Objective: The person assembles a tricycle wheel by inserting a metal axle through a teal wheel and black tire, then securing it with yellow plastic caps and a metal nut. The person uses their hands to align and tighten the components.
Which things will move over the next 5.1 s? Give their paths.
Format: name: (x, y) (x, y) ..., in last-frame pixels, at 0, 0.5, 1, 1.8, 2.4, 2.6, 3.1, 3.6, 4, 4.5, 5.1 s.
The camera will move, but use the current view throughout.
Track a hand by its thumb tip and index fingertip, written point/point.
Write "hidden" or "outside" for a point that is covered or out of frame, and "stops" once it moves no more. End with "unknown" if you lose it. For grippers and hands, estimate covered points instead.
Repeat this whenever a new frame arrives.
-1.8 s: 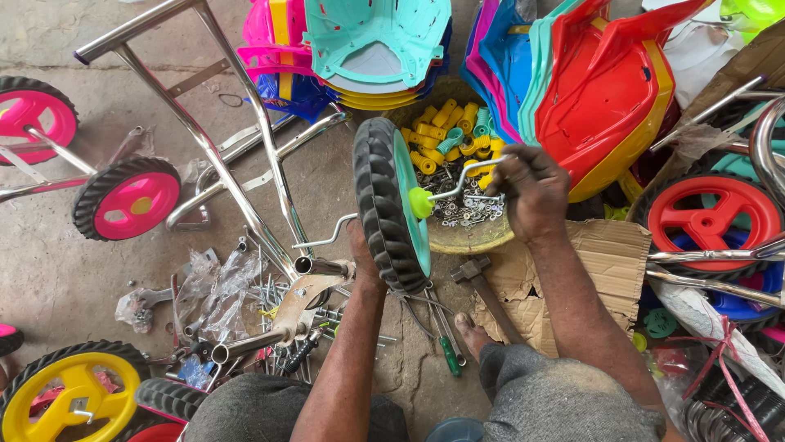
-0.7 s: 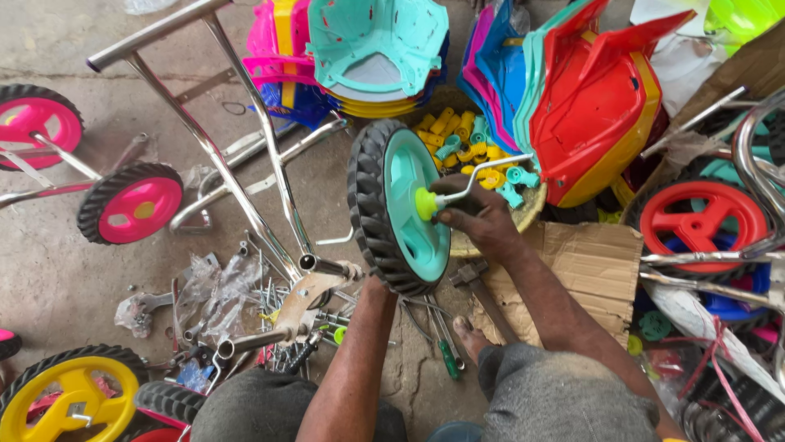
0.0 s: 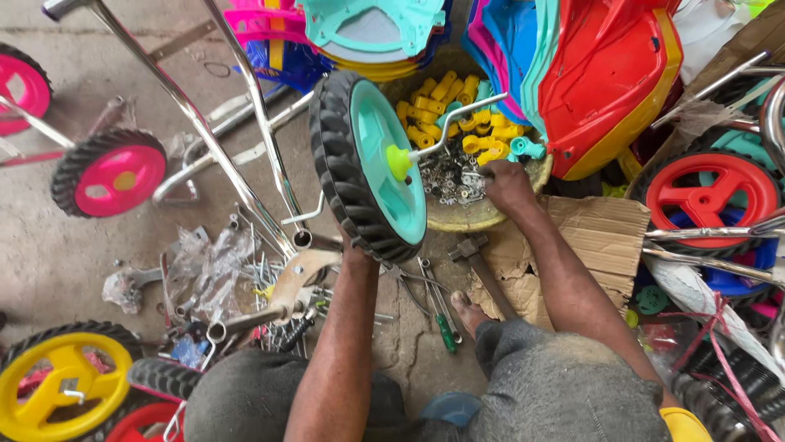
teal wheel with black tire and crank axle: (369, 167) (361, 174) (366, 177) (389, 173) (367, 170) (363, 169) (360, 173) (360, 174) (365, 172) (374, 174) (403, 182)
left hand: (339, 186)/(346, 173) (326, 193)/(331, 181) (338, 198)/(341, 191) (355, 178)/(359, 164) (356, 173)/(362, 157) (351, 174)/(359, 157) (349, 173)/(358, 156) (350, 173)/(360, 155) (352, 172)/(362, 154) (354, 175)/(365, 156) (356, 186)/(366, 177)
right hand: (488, 181)/(482, 174) (458, 187)/(446, 190) (462, 193)/(460, 196) (542, 115)/(528, 109) (466, 157)/(466, 152) (452, 184)/(450, 177) (473, 194)/(464, 194) (445, 189)/(449, 187) (465, 179)/(461, 172) (452, 207)/(453, 207) (561, 149)/(550, 153)

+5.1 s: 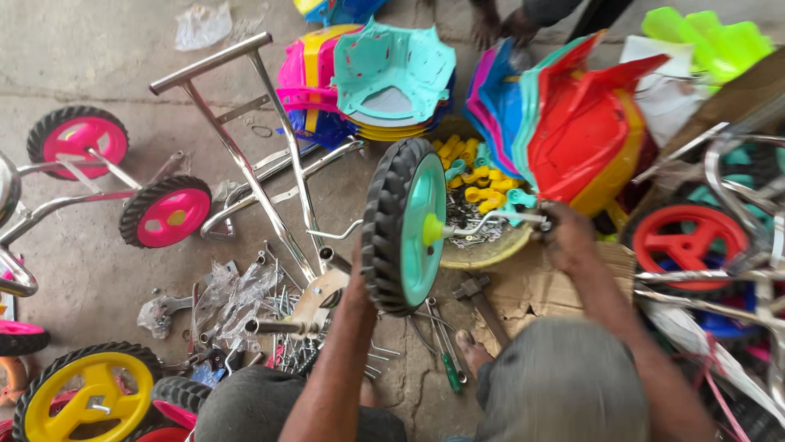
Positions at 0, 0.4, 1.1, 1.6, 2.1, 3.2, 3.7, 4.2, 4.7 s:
teal wheel with black tire and crank axle: (405, 226) (424, 311) (469, 424) (474, 418) (476, 425) (484, 414) (487, 420) (487, 425) (494, 431)
small metal nut: hidden (636, 200) hidden hidden hidden (467, 354) (466, 358) (463, 360) (469, 371)
left hand: (365, 228)/(374, 221) (408, 306)/(418, 298) (474, 396)/(482, 395) (476, 398)/(468, 389) (474, 403)/(471, 390) (478, 372)/(469, 388) (482, 384)/(469, 384) (483, 400)/(480, 390) (474, 405)/(479, 385)
right hand: (547, 205)/(538, 208) (658, 179)/(640, 176) (456, 272)/(450, 260) (427, 266)/(426, 273) (439, 333)/(440, 332) (432, 280)/(426, 271) (432, 299)/(422, 292) (431, 329)/(432, 331) (463, 355)/(456, 343)

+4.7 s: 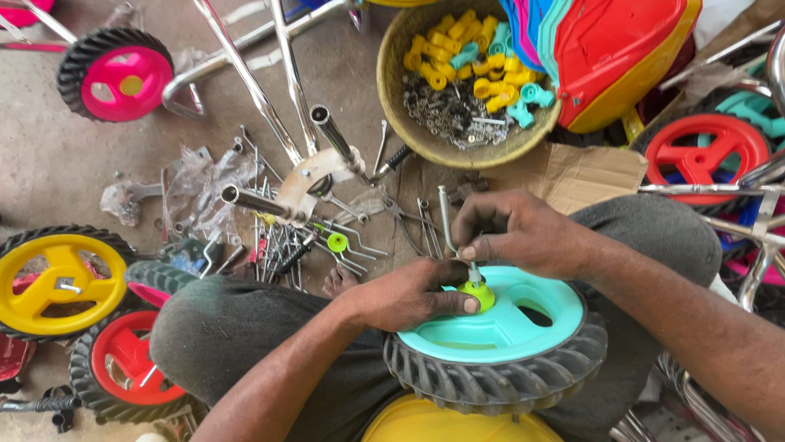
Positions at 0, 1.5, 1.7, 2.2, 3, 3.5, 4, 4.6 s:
teal wheel with black tire and crank axle: (494, 335) (467, 327) (468, 289) (407, 234) (378, 179) (390, 137) (410, 137) (433, 126)
left hand: (478, 309)/(480, 290) (453, 270)/(461, 283) (431, 235)/(449, 248) (345, 211)/(369, 211) (314, 172)/(354, 177) (323, 131)/(359, 129) (340, 130)/(369, 126) (363, 119)/(396, 111)
right hand: (469, 258)/(461, 246) (538, 234)/(527, 230) (610, 302)/(619, 277) (476, 261)/(459, 239) (589, 100)/(608, 63) (509, 102)/(511, 86) (498, 114)/(497, 99) (643, 91)/(642, 56)

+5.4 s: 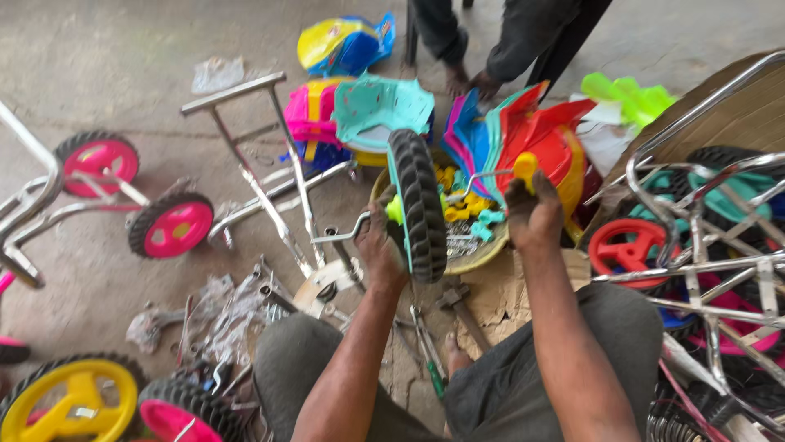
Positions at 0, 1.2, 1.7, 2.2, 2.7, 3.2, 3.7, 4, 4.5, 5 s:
teal wheel with black tire and crank axle: (416, 205) (422, 223) (446, 223) (442, 220) (446, 221) (440, 214) (431, 197) (423, 211) (435, 236) (507, 300)
yellow plastic axle cap: (525, 171) (469, 219) (498, 219) (488, 219) (487, 219) (481, 220) (474, 200) (467, 211) (473, 248) (535, 334)
left hand: (371, 205)/(392, 195) (382, 223)/(408, 219) (405, 211)/(429, 210) (398, 215)/(427, 213) (402, 213)/(428, 212) (402, 207)/(425, 206) (390, 196)/(409, 192) (382, 200)/(399, 206) (398, 212)/(417, 215) (477, 253)/(498, 267)
right hand: (539, 172)/(534, 169) (462, 244)/(476, 226) (474, 233)/(485, 204) (481, 239)/(486, 204) (471, 230)/(481, 201) (496, 213)/(475, 191) (501, 208)/(506, 198) (452, 217)/(453, 201) (468, 197)/(470, 183) (466, 180)/(446, 145)

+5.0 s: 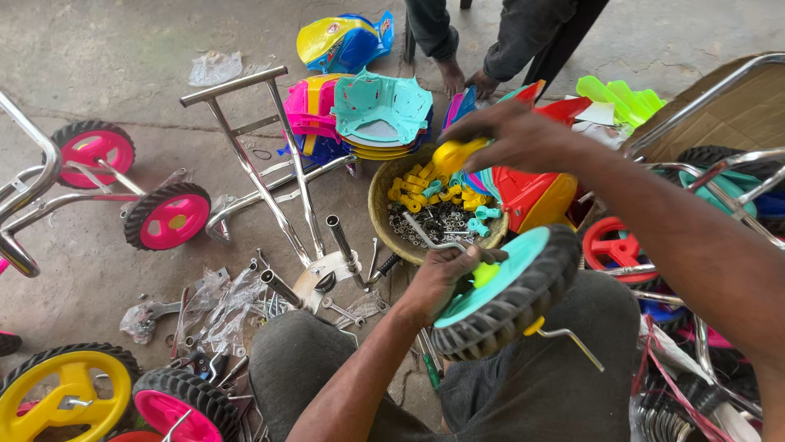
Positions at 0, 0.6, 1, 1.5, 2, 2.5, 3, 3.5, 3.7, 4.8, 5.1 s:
teal wheel with black tire and crank axle: (505, 292) (511, 310) (509, 309) (507, 313) (508, 313) (501, 286) (409, 241) (285, 227) (293, 219) (285, 223) (287, 224)
yellow plastic axle cap: (532, 325) (533, 353) (531, 351) (530, 348) (533, 347) (530, 317) (462, 239) (327, 197) stops
yellow plastic axle cap: (456, 155) (433, 216) (430, 219) (446, 251) (489, 265) (474, 251) (348, 228) (224, 251) (232, 244) (249, 262) (250, 263)
left hand: (476, 245)/(496, 259) (490, 267)/(505, 279) (490, 267)/(504, 278) (488, 272)/(496, 268) (473, 261)/(487, 262) (456, 255)/(475, 250) (338, 253)/(339, 224) (242, 274)/(202, 248) (255, 258)/(216, 253) (248, 261)/(232, 257) (249, 262)/(233, 240)
right hand: (466, 172)/(447, 137) (445, 222)/(421, 209) (439, 226)/(419, 212) (469, 255)/(432, 244) (512, 265)/(486, 249) (512, 368)/(523, 332) (440, 259)/(428, 248) (321, 228)/(313, 215) (327, 219)/(321, 213) stops

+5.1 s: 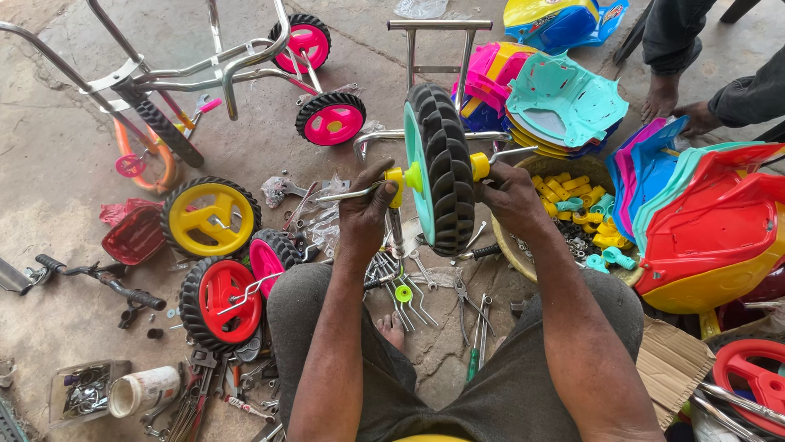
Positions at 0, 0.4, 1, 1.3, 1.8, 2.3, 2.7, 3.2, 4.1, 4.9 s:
left hand: (394, 185)/(390, 161) (394, 190)/(391, 165) (396, 192)/(382, 161) (399, 202)/(383, 163) (399, 203)/(383, 165) (401, 197)/(389, 161) (393, 201)/(386, 172) (396, 162)/(406, 168) (422, 199)/(413, 172) (413, 199)/(404, 172)
right hand: (468, 186)/(468, 182) (470, 185)/(468, 180) (469, 183)/(466, 175) (475, 181)/(469, 175) (473, 184)/(468, 178) (475, 183)/(472, 169) (473, 184)/(474, 171) (474, 180)/(473, 172) (486, 185)/(499, 157) (456, 195)/(457, 160)

